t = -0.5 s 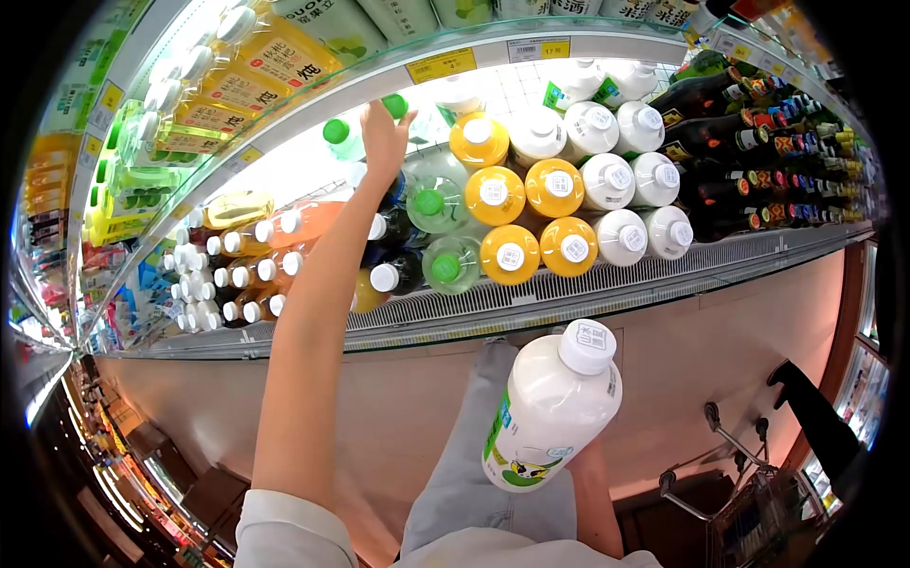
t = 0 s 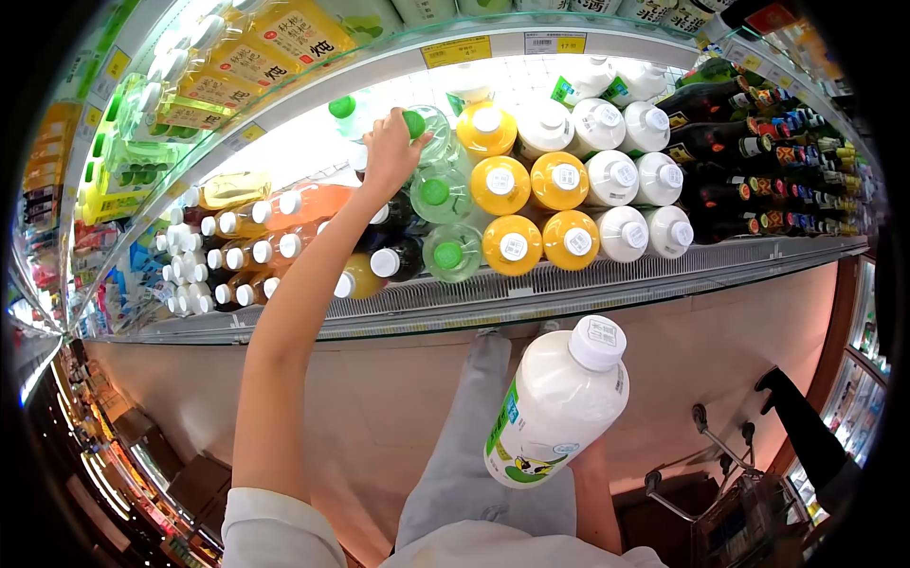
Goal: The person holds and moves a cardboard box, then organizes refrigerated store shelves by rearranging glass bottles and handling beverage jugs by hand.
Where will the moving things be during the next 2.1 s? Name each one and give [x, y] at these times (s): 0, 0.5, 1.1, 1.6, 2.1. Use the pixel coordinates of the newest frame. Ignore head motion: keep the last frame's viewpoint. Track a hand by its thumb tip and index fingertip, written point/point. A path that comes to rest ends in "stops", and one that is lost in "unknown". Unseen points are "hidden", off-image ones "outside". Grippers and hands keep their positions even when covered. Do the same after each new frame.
large white drink bottle with green label: hidden hidden [548, 367] [538, 259] [564, 134]
left hand: [431, 135]/[405, 114] [444, 142]/[417, 119] [473, 326]/[509, 315] [477, 232]/[485, 137] [491, 77]/[449, 61]

